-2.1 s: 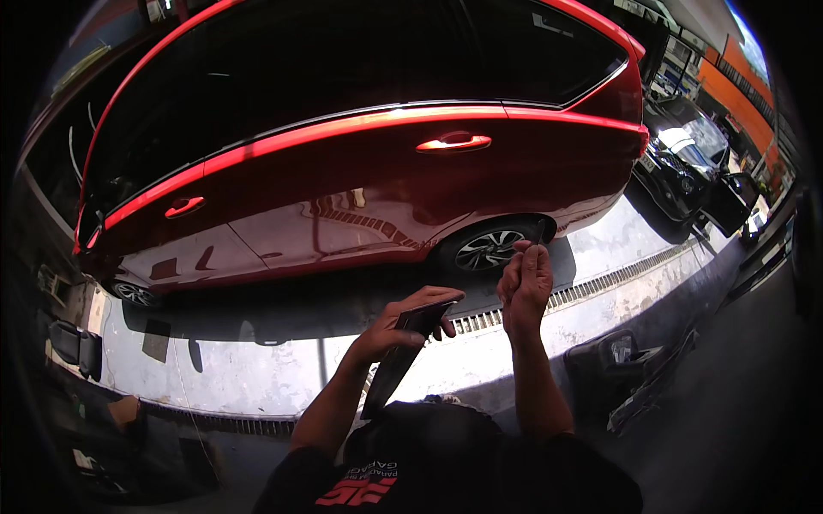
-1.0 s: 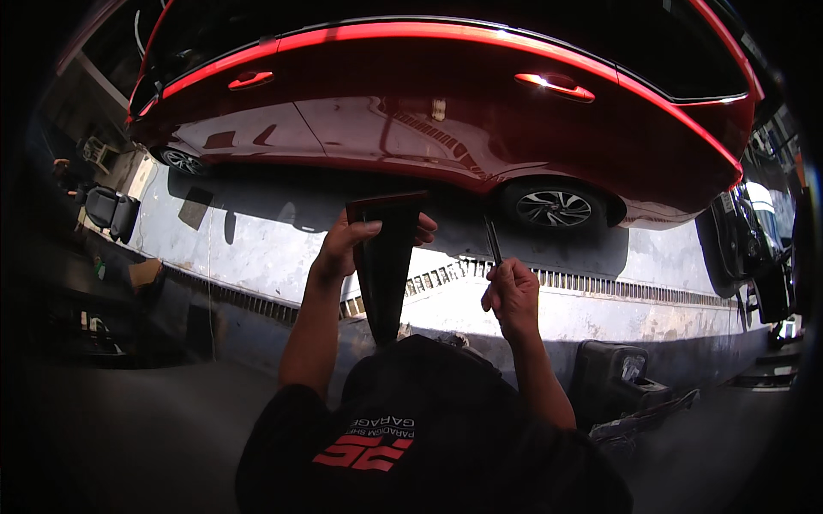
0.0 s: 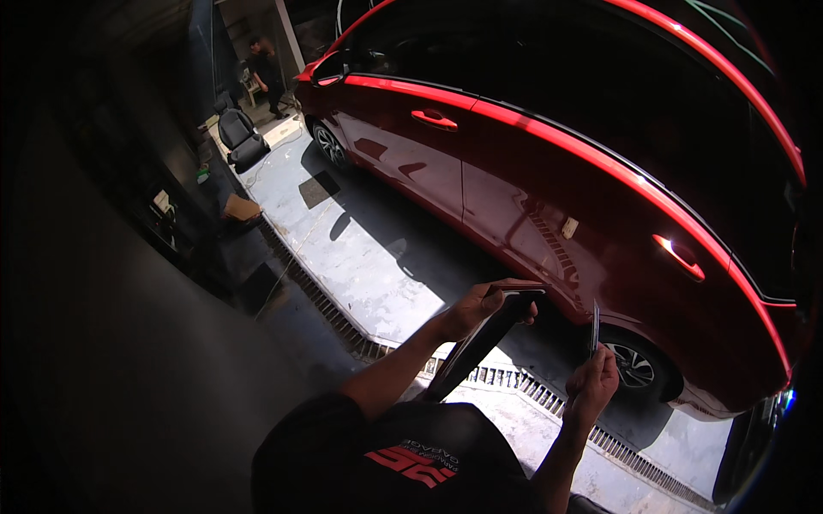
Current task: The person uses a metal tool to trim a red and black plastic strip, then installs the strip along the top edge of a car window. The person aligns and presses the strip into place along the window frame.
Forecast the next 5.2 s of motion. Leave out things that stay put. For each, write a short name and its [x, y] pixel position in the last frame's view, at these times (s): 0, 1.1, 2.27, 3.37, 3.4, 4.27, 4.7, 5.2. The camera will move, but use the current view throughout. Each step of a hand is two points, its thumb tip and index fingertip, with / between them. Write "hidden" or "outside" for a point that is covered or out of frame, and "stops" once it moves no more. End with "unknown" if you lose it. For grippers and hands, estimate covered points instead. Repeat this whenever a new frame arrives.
black plastic window visor strip with red tape edging: [481, 341] [532, 361] [585, 385] [577, 387] [577, 388] [571, 390] [569, 395] [564, 399]
slim metal utility knife: [595, 334] [624, 385] [662, 375] [655, 375] [654, 375] [649, 375] [647, 379] [643, 387]
left hand: [502, 294]/[537, 284] [525, 304]/[558, 307] [569, 333]/[608, 335] [559, 336]/[600, 341] [560, 336]/[600, 341] [553, 338]/[591, 341] stops
right hand: [600, 353]/[595, 341] [640, 395]/[630, 390] [650, 356]/[649, 345] [642, 356]/[639, 348] [641, 356]/[638, 348] [637, 357]/[632, 350] [635, 360]/[631, 352] [628, 368]/[629, 358]

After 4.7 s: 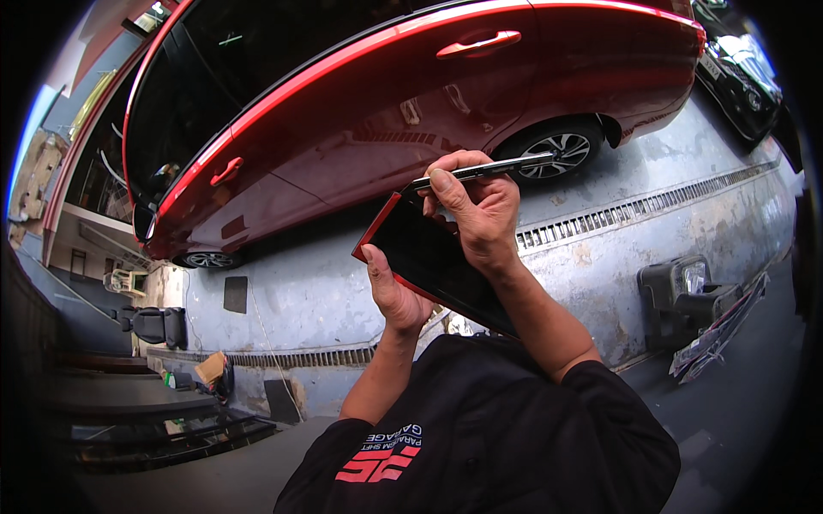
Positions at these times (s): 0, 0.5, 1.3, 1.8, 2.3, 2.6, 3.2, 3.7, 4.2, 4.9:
black plastic window visor strip with red tape edging: [433, 262] [442, 265] [499, 260] [535, 238] [531, 227] [525, 227] [521, 218] [532, 216] [536, 219] [537, 211]
slim metal utility knife: [481, 171] [486, 182] [524, 164] [541, 217] [529, 204] [524, 209] [531, 207] [620, 169] [607, 163] [604, 152]
left hand: [356, 248]/[404, 205] [367, 245]/[410, 207] [440, 205]/[463, 188] [512, 222]/[517, 184] [519, 216]/[525, 168] [512, 214]/[519, 165] [514, 202]/[520, 159] [499, 190]/[540, 164] [484, 189]/[520, 165] [485, 179]/[518, 156]
right hand: [437, 175]/[431, 171] [439, 188]/[434, 179] [527, 177]/[530, 148] [541, 186]/[558, 160] [540, 165]/[546, 158] [531, 171]/[537, 155] [531, 168]/[538, 154] [616, 162]/[585, 146] [585, 149]/[572, 146] [584, 139]/[572, 138]

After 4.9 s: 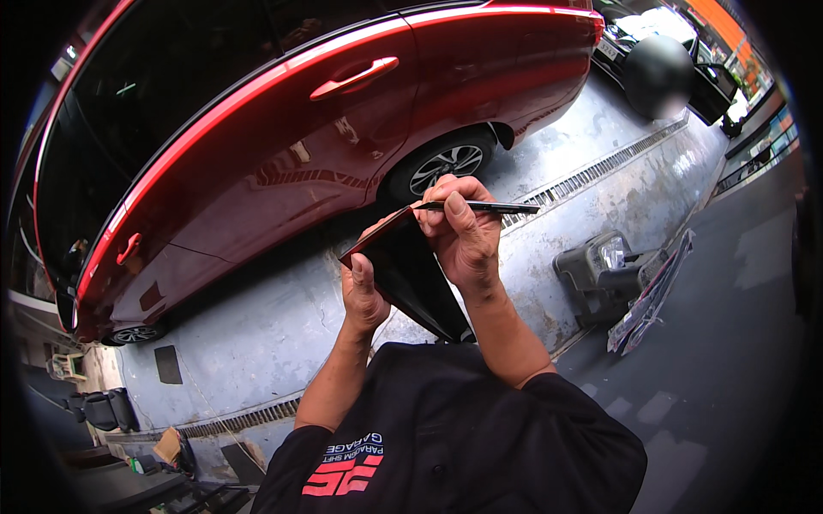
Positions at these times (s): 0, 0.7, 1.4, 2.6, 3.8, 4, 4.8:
black plastic window visor strip with red tape edging: [414, 278] [408, 263] [406, 265] [363, 265] [402, 294] [392, 294] [382, 300]
slim metal utility knife: [477, 207] [465, 191] [467, 199] [487, 252] [472, 235] [440, 224] [429, 227]
left hand: [351, 261]/[388, 217] [348, 243]/[383, 204] [353, 236]/[394, 203] [323, 228]/[324, 187] [341, 258]/[422, 203] [332, 259]/[409, 212] [325, 254]/[409, 225]
right hand: [452, 198]/[439, 197] [438, 185]/[428, 184] [435, 199]/[425, 198] [453, 236]/[457, 233] [423, 244]/[429, 231] [394, 239]/[400, 226] [387, 239]/[389, 226]

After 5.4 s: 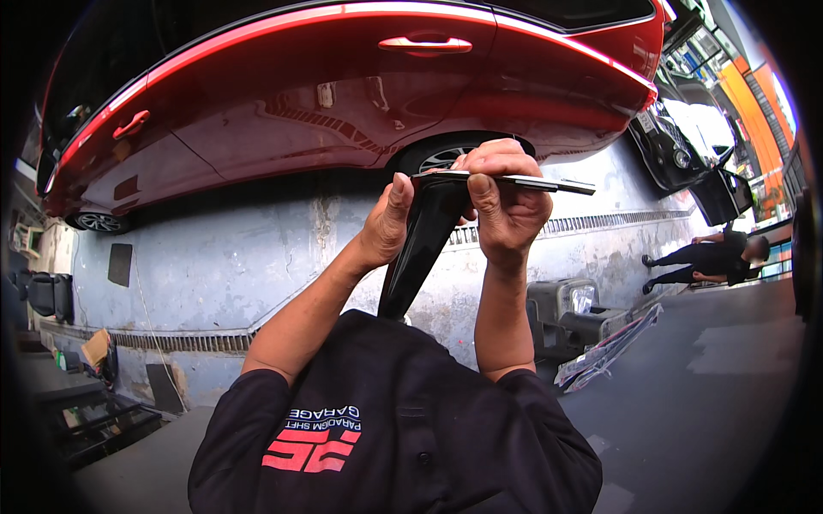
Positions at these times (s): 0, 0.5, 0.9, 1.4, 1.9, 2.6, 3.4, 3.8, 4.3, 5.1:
black plastic window visor strip with red tape edging: [419, 242] [423, 243] [423, 245] [424, 244] [423, 238] [418, 244] [420, 212] [408, 228] [408, 247] [357, 186]
slim metal utility knife: [509, 181] [509, 156] [509, 156] [520, 175] [512, 164] [493, 158] [472, 234] [424, 251] [409, 238] [426, 284]
left hand: [396, 176]/[462, 184] [399, 171]/[473, 189] [405, 180]/[472, 183] [408, 172]/[473, 175] [406, 168]/[469, 174] [375, 167]/[426, 165] [408, 175]/[453, 138] [399, 169]/[451, 140] [391, 173]/[439, 139] [254, 104]/[347, 82]
right hand: [466, 177]/[476, 167] [471, 163]/[474, 151] [475, 164]/[476, 156] [489, 181]/[489, 172] [478, 167]/[479, 156] [454, 169]/[454, 168] [444, 198]/[455, 166] [425, 191]/[433, 165] [423, 191]/[431, 165] [430, 243]/[436, 241]

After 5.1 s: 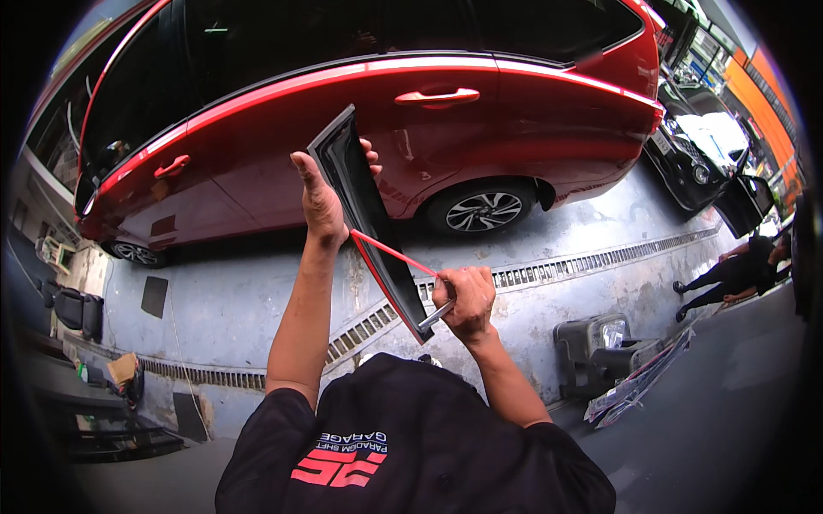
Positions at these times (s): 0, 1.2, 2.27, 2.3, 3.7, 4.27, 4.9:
black plastic window visor strip with red tape edging: [372, 225] [264, 247] [236, 308] [236, 307] [228, 346] [223, 351] [232, 343]
slim metal utility knife: [438, 314] [374, 308] [396, 353] [404, 354] [364, 389] [340, 377] [343, 369]
left hand: [286, 158]/[360, 139] [271, 266]/[279, 251] [200, 294]/[211, 277] [196, 294]/[207, 276] [188, 342]/[222, 301] [180, 337]/[213, 307] [187, 326]/[218, 299]
right hand: [442, 277]/[445, 274] [358, 314]/[359, 306] [378, 352]/[377, 343] [390, 354]/[387, 344] [365, 396]/[352, 374] [322, 385]/[317, 381] [325, 376]/[320, 375]

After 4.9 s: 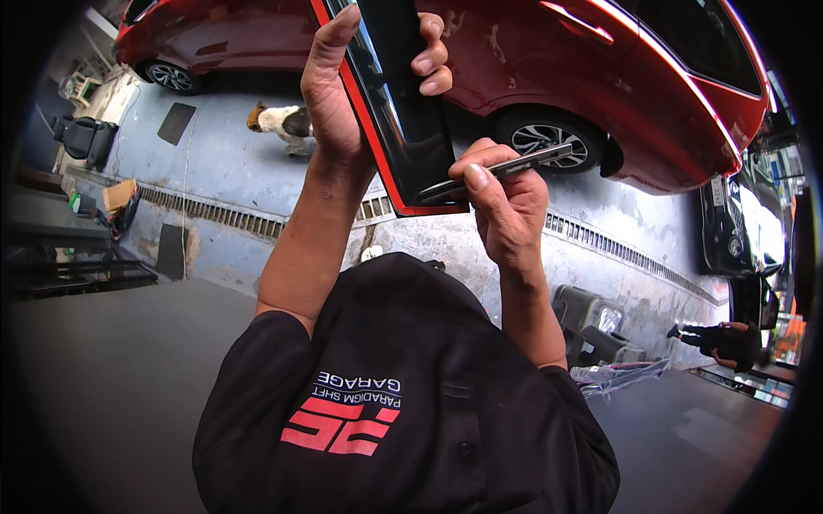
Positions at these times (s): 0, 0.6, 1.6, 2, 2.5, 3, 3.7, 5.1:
black plastic window visor strip with red tape edging: [387, 64] [396, 55] [407, 53] [408, 52] [413, 53] [416, 55] [410, 56] [428, 66]
slim metal utility knife: [498, 171] [477, 162] [497, 146] [495, 142] [489, 134] [482, 134] [488, 144] [482, 129]
left hand: [336, 12]/[415, 1] [364, 10]/[432, 19] outside outside outside [388, 2]/[441, 0] [383, 2]/outside [418, 13]/[449, 17]
right hand: [469, 172]/[457, 171] [463, 153]/[451, 169] [472, 142]/[453, 149] [468, 137]/[451, 146] [462, 132]/[445, 143] [458, 131]/[442, 146] [466, 139]/[449, 146] [459, 130]/[444, 143]

